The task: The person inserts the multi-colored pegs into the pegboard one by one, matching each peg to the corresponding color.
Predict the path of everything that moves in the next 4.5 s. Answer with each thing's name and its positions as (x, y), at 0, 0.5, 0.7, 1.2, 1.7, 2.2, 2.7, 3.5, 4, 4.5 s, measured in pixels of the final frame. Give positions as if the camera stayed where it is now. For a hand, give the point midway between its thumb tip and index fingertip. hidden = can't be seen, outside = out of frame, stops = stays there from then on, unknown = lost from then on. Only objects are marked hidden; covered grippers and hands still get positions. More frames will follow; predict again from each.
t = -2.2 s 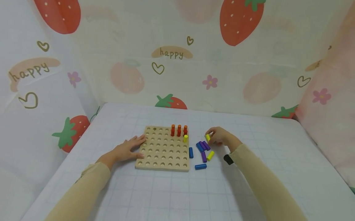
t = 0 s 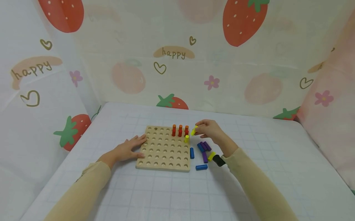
yellow peg: (194, 131) (185, 132) (183, 135) (181, 138) stops
right hand: (192, 125) (183, 129) (181, 131) (179, 134) (178, 134) (193, 134) (201, 139) (208, 150) stops

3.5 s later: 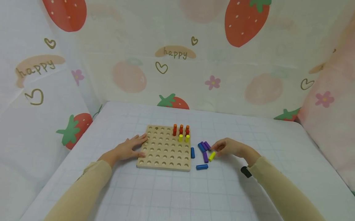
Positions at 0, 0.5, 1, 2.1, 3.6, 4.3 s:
yellow peg: (212, 156) (212, 156) (211, 156) (211, 148) (201, 138) (192, 135)
right hand: (208, 150) (209, 151) (209, 151) (208, 142) (199, 132) (191, 130)

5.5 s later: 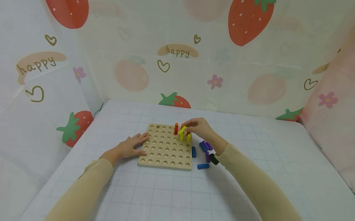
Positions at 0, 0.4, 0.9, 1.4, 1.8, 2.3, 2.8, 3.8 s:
yellow peg: (183, 130) (179, 132) (177, 135) stops
right hand: (181, 126) (178, 128) (176, 131) (175, 132) (175, 131) (176, 130) (188, 127) (204, 138)

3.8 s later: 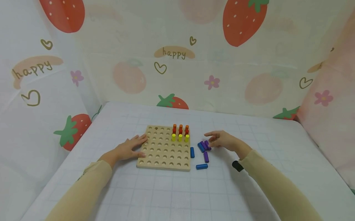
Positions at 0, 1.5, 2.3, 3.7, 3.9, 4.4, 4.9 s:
purple peg: (208, 145) (209, 144) (205, 139) (189, 143) stops
right hand: (202, 138) (204, 142) (200, 136) (187, 140) stops

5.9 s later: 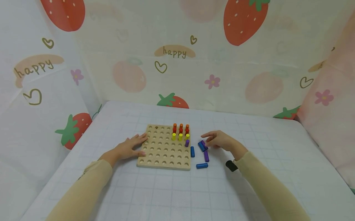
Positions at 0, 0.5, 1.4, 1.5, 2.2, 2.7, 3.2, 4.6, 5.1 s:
purple peg: (204, 144) (204, 144) (205, 144) (205, 144) (206, 142) (200, 139) (194, 137) (183, 141) (182, 141)
right hand: (199, 139) (201, 142) (201, 143) (202, 143) (200, 138) (196, 135) (192, 132) (181, 137) (179, 138)

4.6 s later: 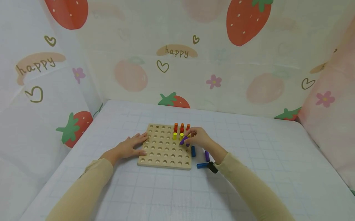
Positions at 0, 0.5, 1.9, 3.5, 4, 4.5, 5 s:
purple peg: (207, 157) (207, 157) (207, 157) (205, 157) (205, 154) (204, 145) (197, 139)
right hand: (182, 137) (180, 138) (202, 145) (204, 153) (203, 149) (200, 139) (195, 133)

